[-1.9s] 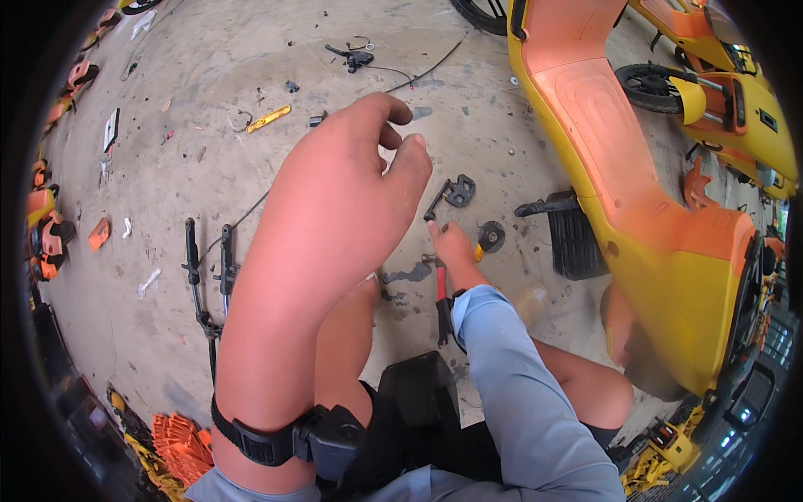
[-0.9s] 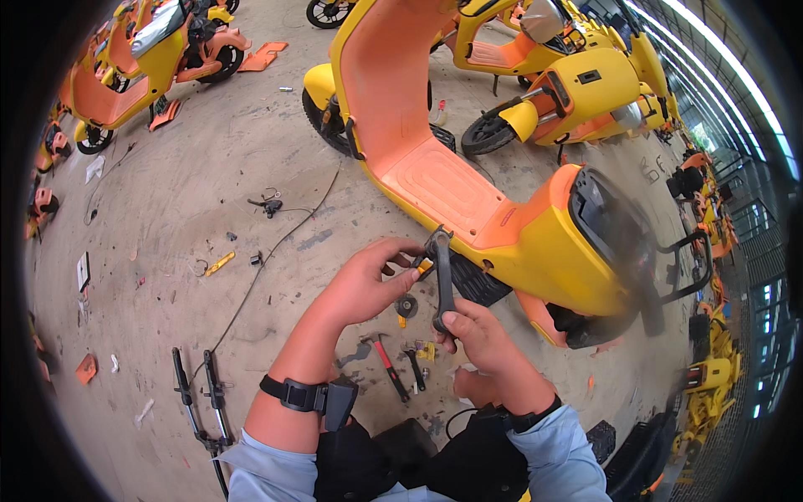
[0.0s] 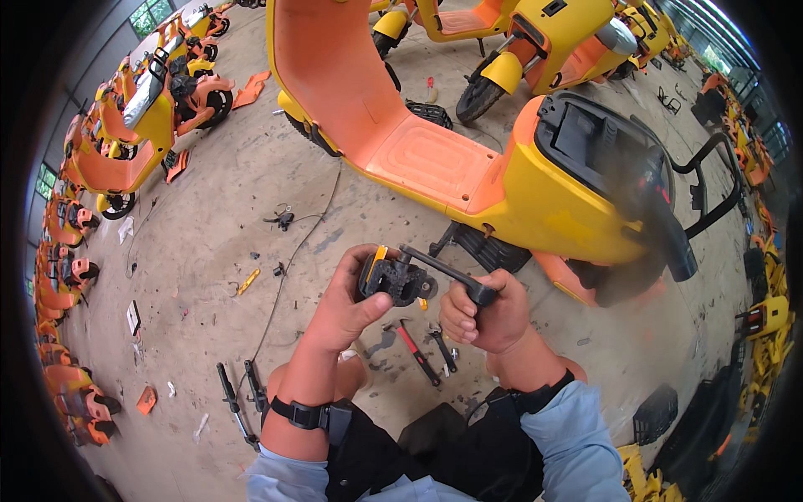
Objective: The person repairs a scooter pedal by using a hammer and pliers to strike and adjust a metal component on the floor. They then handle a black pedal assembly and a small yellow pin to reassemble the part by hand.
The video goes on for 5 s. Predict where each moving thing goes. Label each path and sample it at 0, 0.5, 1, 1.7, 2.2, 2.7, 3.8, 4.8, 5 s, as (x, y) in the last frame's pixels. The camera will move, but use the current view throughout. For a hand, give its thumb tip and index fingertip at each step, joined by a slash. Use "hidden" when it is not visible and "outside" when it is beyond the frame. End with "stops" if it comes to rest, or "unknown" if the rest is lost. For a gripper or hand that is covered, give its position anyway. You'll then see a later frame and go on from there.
black pedal with crank arm: (404, 276) (438, 271) (440, 302) (312, 274) (379, 288) (387, 294) (403, 313) (385, 336) (394, 334)
yellow reflector strip with white back: (380, 254) (425, 291) (429, 309) (485, 280) (415, 299) (414, 300) (424, 288) (412, 293) (415, 298)
left hand: (388, 283)/(386, 255) (430, 308)/(423, 277) (433, 324)/(430, 295) (280, 292)/(278, 251) (385, 317)/(371, 273) (405, 321)/(393, 285) (418, 301)/(408, 288) (401, 291)/(423, 292) (411, 294)/(417, 281)
right hand: (488, 278)/(476, 315) (444, 285)/(449, 288) (446, 304)/(451, 316) (505, 278)/(497, 294) (436, 297)/(433, 312) (432, 300)/(432, 304) (438, 295)/(436, 290) (420, 310)/(418, 287) (424, 304)/(421, 287)

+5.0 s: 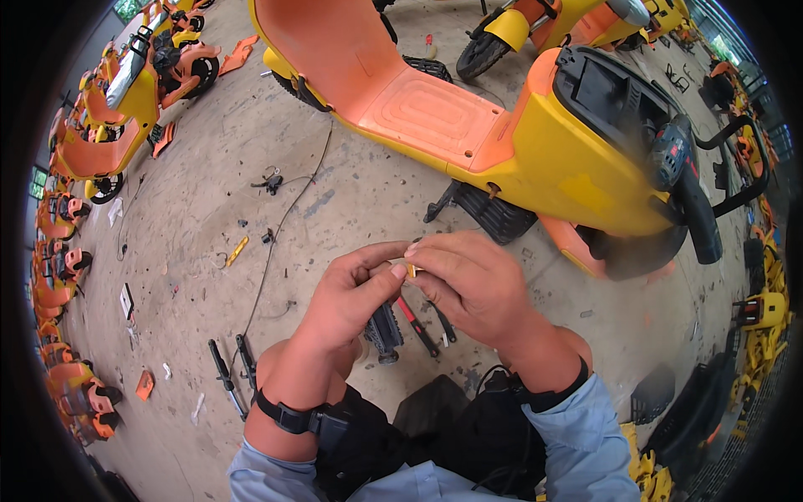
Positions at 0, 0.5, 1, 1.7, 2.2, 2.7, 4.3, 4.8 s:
black pedal with crank arm: (383, 329) (385, 334) (388, 343) (390, 321) (393, 323) (388, 295) (357, 267) (374, 221)
yellow reflector strip with white back: (410, 270) (410, 285) (410, 298) (434, 249) (428, 259) (447, 261) hidden hidden
left hand: (405, 265)/(412, 248) (405, 290)/(408, 259) (404, 305)/(413, 272) (396, 262)/(410, 260) (408, 256)/(415, 254) (377, 225)/(374, 227) (340, 202)/(353, 203) unknown
right hand: (421, 278)/(418, 257) (428, 291)/(419, 272) (429, 308)/(420, 293) (448, 259)/(449, 250) (449, 277)/(439, 275) (464, 280)/(462, 267) (370, 311)/(390, 245) (382, 267)/(387, 245)

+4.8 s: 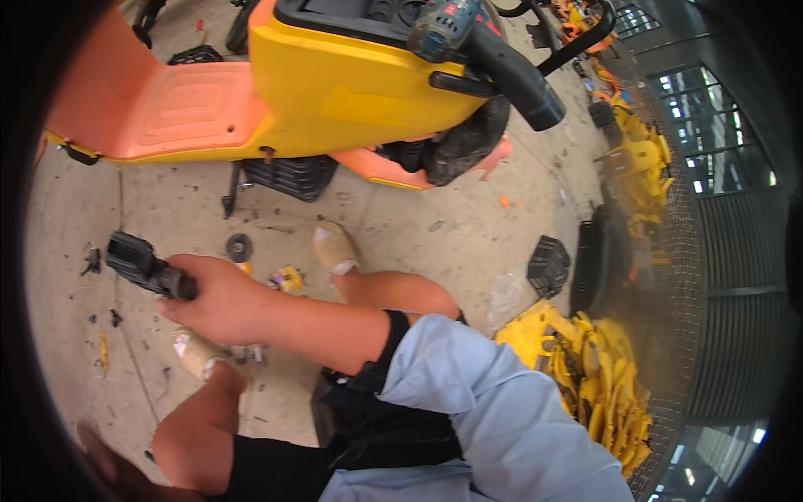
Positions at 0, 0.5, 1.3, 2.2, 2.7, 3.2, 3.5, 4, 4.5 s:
black pedal with crank arm: (141, 264) (157, 228) (164, 219) (164, 220) (206, 204) (188, 212) (162, 226) (148, 302) (144, 319)
right hand: (167, 310)/(168, 279) (169, 284)/(178, 270) (176, 278)/(190, 268) (177, 281)/(191, 271) (191, 270)/(203, 266) (179, 279)/(177, 256) (161, 298)/(161, 283) (174, 346)/(202, 322) (175, 364)/(204, 336)

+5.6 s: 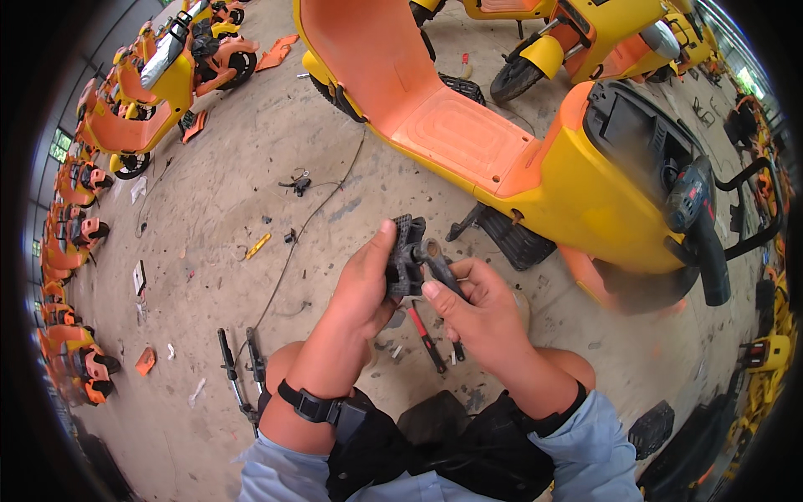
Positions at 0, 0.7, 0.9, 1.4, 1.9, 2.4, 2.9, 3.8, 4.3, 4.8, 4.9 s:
black pedal with crank arm: (412, 259) (428, 268) (424, 272) (421, 277) (412, 269) (394, 235) (369, 252) (386, 257) (390, 247) (399, 270) (401, 269)
left hand: (389, 222)/(411, 236) (438, 284)/(416, 224) (427, 285)/(417, 227) (430, 282)/(412, 223) (429, 268)/(397, 215) (393, 248)/(372, 214) (361, 230)/(358, 224) (355, 218)/(381, 240) (409, 255)/(356, 217) (419, 302)/(380, 232) (414, 295)/(388, 240)
right hand: (439, 272)/(435, 298) (440, 273)/(423, 295) (436, 275)/(421, 298) (433, 275)/(415, 298) (424, 271)/(408, 279) (439, 258)/(430, 255) (407, 281)/(412, 264) (409, 279)/(414, 258) (425, 266)/(428, 247) (417, 282)/(420, 266) (414, 285)/(423, 264)

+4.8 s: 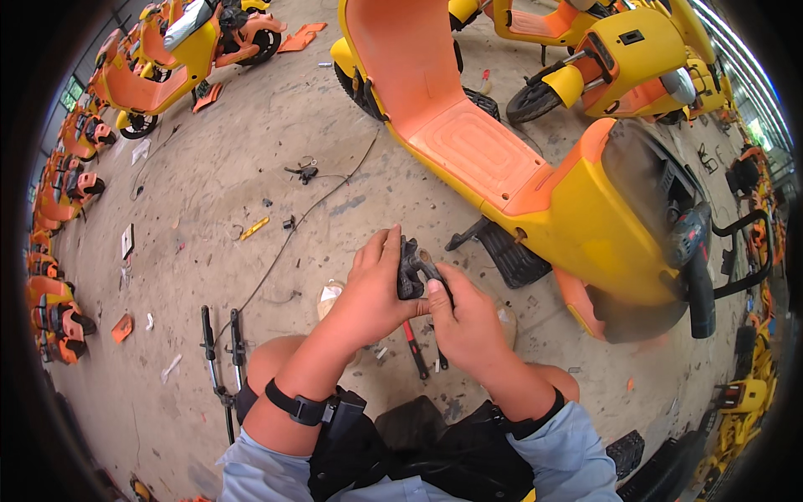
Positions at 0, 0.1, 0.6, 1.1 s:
left hand: (427, 304)/(397, 230) (422, 296)/(404, 239) (414, 287)/(424, 241) (411, 288)/(422, 243)
right hand: (433, 284)/(434, 269) (429, 286)/(438, 267) (427, 297)/(440, 280) (426, 299)/(438, 287)

